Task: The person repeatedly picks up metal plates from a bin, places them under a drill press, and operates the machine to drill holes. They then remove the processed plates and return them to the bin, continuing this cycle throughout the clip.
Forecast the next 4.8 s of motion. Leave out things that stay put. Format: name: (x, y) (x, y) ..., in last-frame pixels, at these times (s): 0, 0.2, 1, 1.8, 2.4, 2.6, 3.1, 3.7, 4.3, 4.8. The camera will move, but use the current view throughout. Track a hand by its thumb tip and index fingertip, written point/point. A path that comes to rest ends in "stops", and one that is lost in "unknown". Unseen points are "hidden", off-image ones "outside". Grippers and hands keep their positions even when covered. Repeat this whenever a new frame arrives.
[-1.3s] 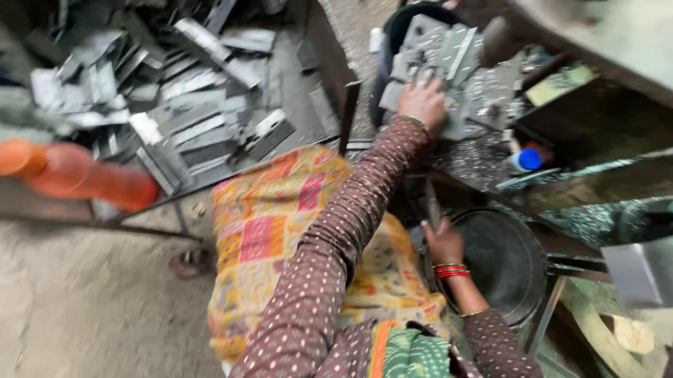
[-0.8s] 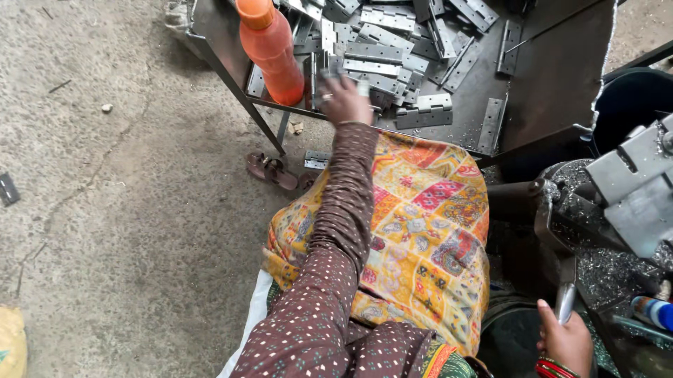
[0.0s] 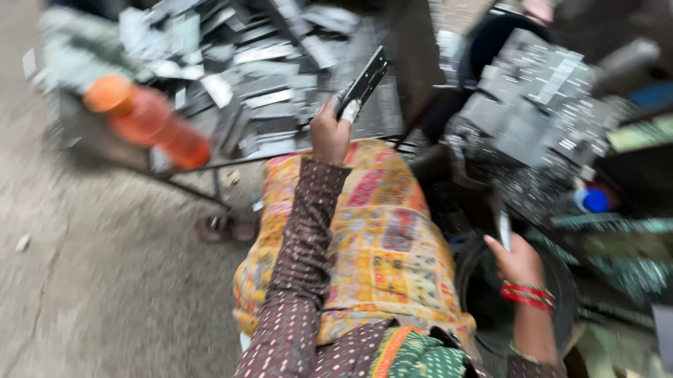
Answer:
steel hinge plate: (362, 83) (483, 110) (526, 131) (508, 123) (526, 118) (526, 119) (523, 119) (531, 101) (544, 83) (536, 98)
metal drill press lever: (504, 228) (492, 225) (498, 221) (499, 221) (474, 225) (472, 225) (476, 227) (487, 223) stops
left hand: (352, 108)/(347, 94) (458, 141)/(463, 127) (509, 181)/(526, 160) (493, 161)/(483, 145) (504, 147)/(500, 134) (497, 147)/(497, 134) (495, 145)/(493, 135) (500, 136)/(498, 130) (509, 116)/(508, 113) (497, 142)/(504, 140)
right hand: (487, 239)/(499, 254) (479, 237)/(492, 248) (483, 232)/(499, 245) (484, 232)/(500, 247) (462, 239)/(476, 249) (462, 237)/(475, 246) (466, 236)/(478, 243) (474, 239)/(488, 248) (476, 238)/(489, 248) (478, 234)/(492, 242)

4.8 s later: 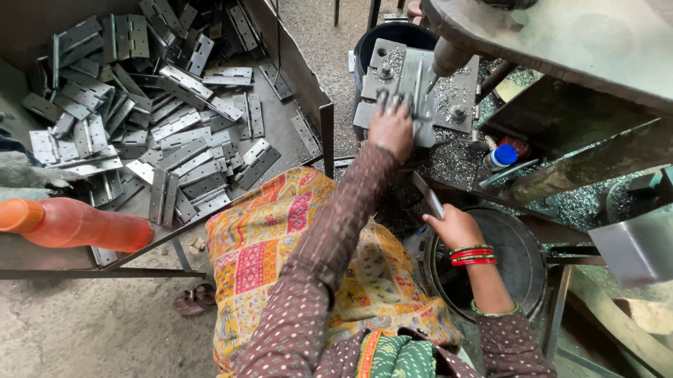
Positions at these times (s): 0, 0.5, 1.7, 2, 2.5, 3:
steel hinge plate: (419, 87) (416, 117) (416, 107) (418, 92) (421, 81) (423, 70)
metal drill press lever: (433, 202) (430, 199) (429, 211) (423, 214) stops
left hand: (405, 134)/(413, 129) (428, 134)/(422, 130) (413, 131)/(405, 121) (409, 119)/(407, 114) (417, 119)/(413, 117) (413, 109)/(412, 111)
right hand: (426, 218)/(443, 221) (424, 216)/(441, 222) (423, 224)/(438, 226) (417, 225)/(435, 228) stops

